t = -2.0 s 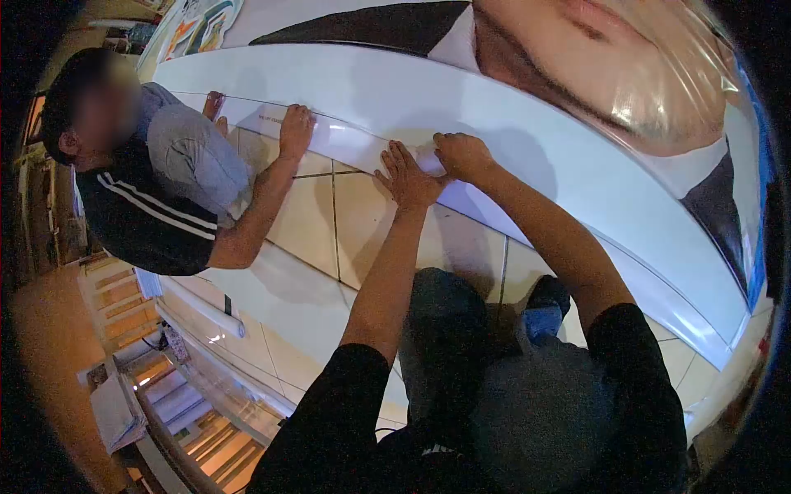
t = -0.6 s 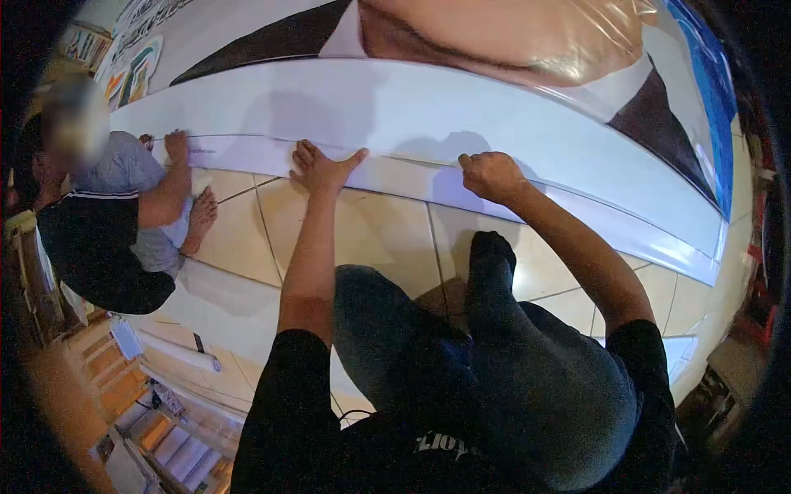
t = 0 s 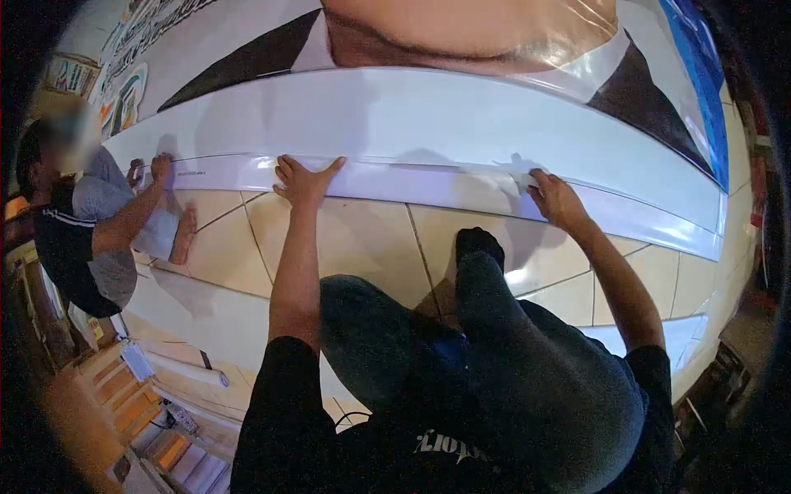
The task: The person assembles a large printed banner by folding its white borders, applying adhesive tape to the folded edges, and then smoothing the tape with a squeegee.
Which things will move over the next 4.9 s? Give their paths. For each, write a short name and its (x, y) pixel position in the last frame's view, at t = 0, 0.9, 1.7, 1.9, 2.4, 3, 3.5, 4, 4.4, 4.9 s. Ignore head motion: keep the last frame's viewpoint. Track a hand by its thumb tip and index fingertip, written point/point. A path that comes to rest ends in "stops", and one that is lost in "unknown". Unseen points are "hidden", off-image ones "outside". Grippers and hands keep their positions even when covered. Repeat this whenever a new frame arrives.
small white glue bottle with nozzle: (530, 180) (548, 191) (617, 199) (620, 211) (635, 237) (655, 274) (718, 267) (338, 211) (366, 257) (377, 258)
left hand: (342, 163)/(282, 159) (319, 169)/(298, 151) (408, 164)/(373, 148) (441, 165)/(403, 149) (522, 179)/(484, 159) (614, 252)/(614, 221) (359, 232)/(342, 215) (341, 261)/(318, 246) (339, 261)/(320, 248) (335, 281)/(320, 278)
right hand: (530, 192)/(533, 178) (545, 198)/(549, 186) (612, 202)/(616, 193) (614, 213)/(621, 203) (628, 238)/(635, 230) (651, 273)/(657, 267) (702, 274)/(718, 252) (344, 222)/(330, 207) (384, 262)/(369, 256) (625, 270)/(613, 249)

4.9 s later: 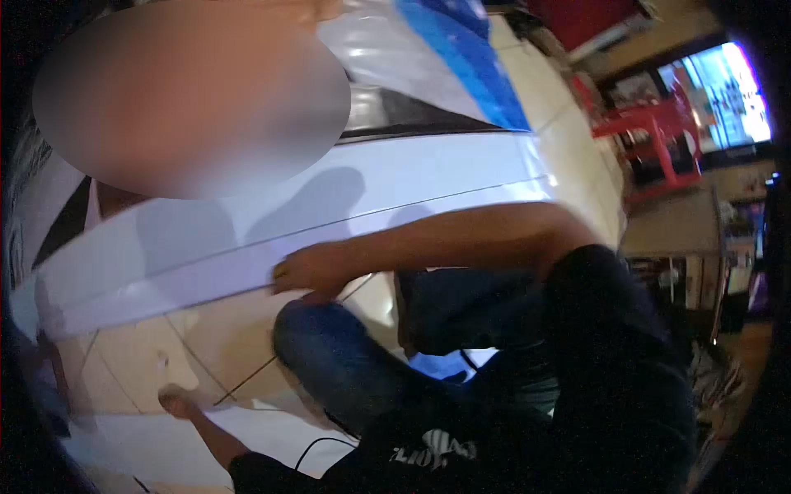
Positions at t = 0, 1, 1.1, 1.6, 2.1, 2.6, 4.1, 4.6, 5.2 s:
left hand: (170, 387)/(159, 387) (259, 260)/(236, 247) (261, 258)/(237, 246) (335, 244)/(312, 224) unknown
right hand: (306, 301)/(277, 289) (551, 194)/(549, 197) (551, 194)/(548, 198) (547, 192)/(548, 197) (441, 236)/(436, 213) (504, 206)/(508, 191) (556, 238)/(564, 237) (546, 237)/(547, 232) (552, 196)/(549, 198)

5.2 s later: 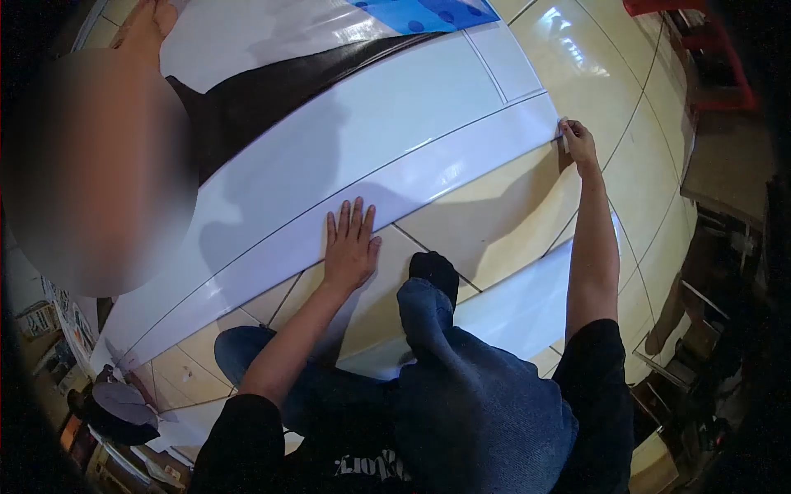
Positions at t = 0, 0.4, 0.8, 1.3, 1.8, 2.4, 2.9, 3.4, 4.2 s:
left hand: (376, 238)/(368, 207) (395, 216)/(389, 182) (415, 211)/(411, 178) (479, 227)/(473, 186) (485, 219)/(478, 182) (485, 221)/(478, 179) (488, 220)/(479, 176) (508, 181)/(510, 147) (351, 337)/(355, 310)
right hand: (560, 122)/(559, 124) (559, 123)/(557, 127) (554, 120)/(556, 124) (556, 122)/(560, 123) (472, 192)/(478, 161) (515, 147)/(537, 128) (530, 127)/(555, 118) (534, 119)/(554, 107) (536, 104)/(546, 86)

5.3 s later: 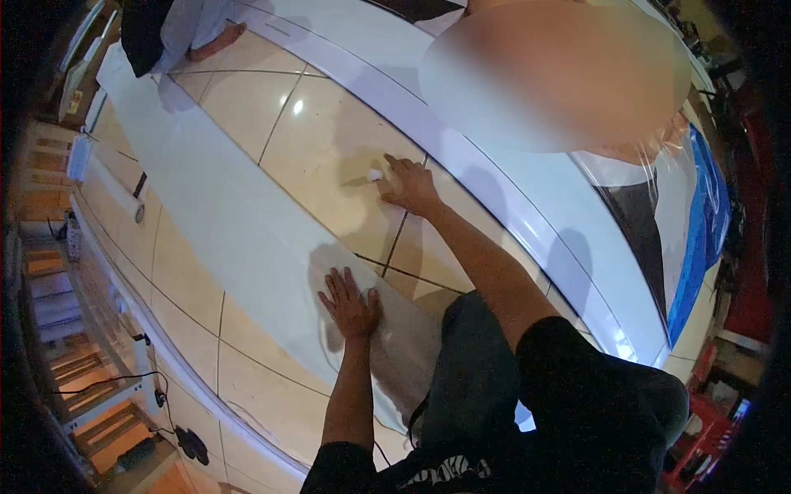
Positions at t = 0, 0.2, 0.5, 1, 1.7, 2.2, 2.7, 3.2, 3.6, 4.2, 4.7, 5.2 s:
small white glue bottle with nozzle: (373, 177) (376, 177) (490, 171) (651, 280) (624, 251) (627, 258) (622, 257) (580, 220) (547, 209) (534, 201) (543, 214) (570, 239)
right hand: (387, 196)/(390, 158) (373, 192)/(374, 168) (484, 192)/(475, 166) (641, 285)/(644, 277) (616, 255)/(616, 248) (619, 262)/(619, 254) (616, 260)/(615, 251) (576, 218)/(578, 206) (548, 213)/(551, 206) (537, 210)/(540, 202) (546, 223)/(548, 215) (571, 250)/(572, 243)

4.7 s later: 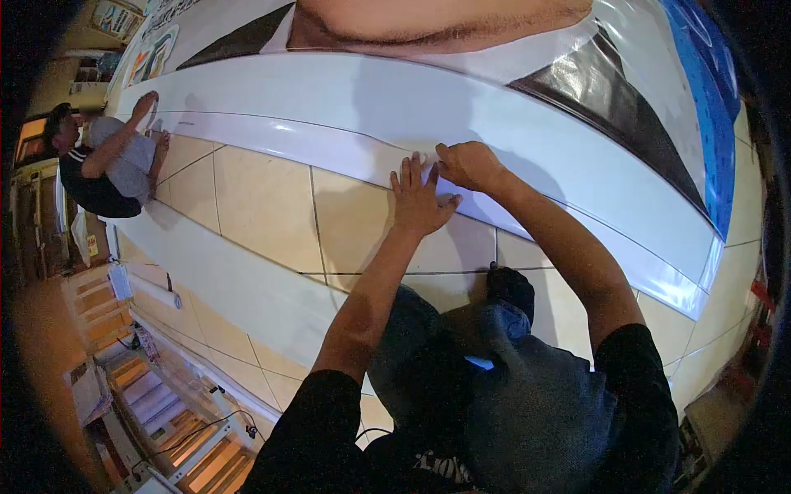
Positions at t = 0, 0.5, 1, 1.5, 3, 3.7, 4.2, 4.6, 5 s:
small white glue bottle with nozzle: (436, 158) (486, 171) (538, 193) (586, 218) (644, 258) (671, 288) (664, 333) (603, 313) (624, 347)
left hand: (457, 199)/(433, 162) (463, 201)/(448, 162) (465, 204)/(449, 164) (464, 205)/(450, 163) (446, 178)/(412, 149) (566, 213)/(530, 189) (612, 245)/(588, 216) (606, 251)/(594, 219) (646, 289)/(645, 257)
right hand: (443, 167)/(446, 156) (491, 183)/(493, 172) (538, 205)/(542, 196) (586, 230)/(589, 219) (636, 258)/(640, 251) (664, 285)/(668, 278) (655, 330)/(660, 326) (592, 320)/(602, 312) (616, 342)/(619, 340)

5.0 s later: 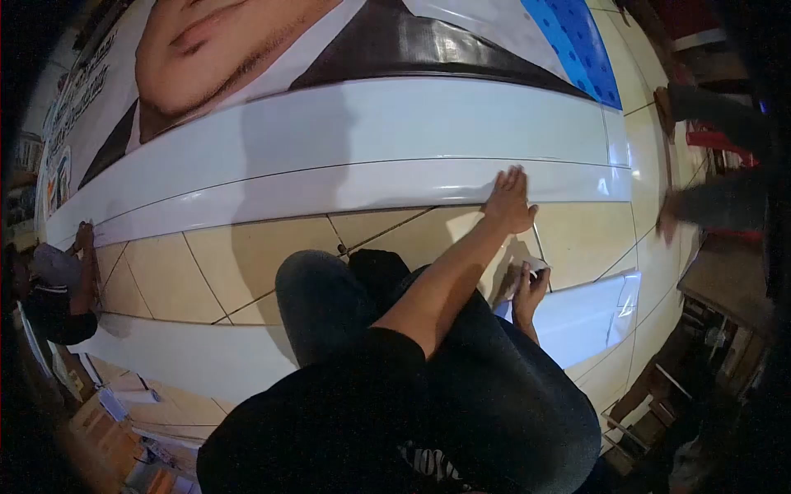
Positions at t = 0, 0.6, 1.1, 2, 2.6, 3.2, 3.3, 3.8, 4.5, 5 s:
small white glue bottle with nozzle: (534, 266) (564, 278) (606, 289) (647, 66) (653, 134) (650, 179) stops
left hand: (528, 196)/(511, 166) (463, 182)/(430, 157) (503, 180)/(491, 144) (541, 188)/(535, 161) (553, 191)/(548, 162) (497, 197)/(485, 162) (471, 194)/(453, 164) (512, 193)/(498, 164) (527, 188)/(518, 159) (553, 193)/(548, 164)
right hand: (524, 265)/(529, 262) (557, 279)/(562, 276) (598, 288)/(605, 284) (640, 73)/(640, 64) (647, 130)/(650, 133) (639, 195)/(639, 198) (631, 198)/(630, 198) (631, 188)/(628, 189) stops

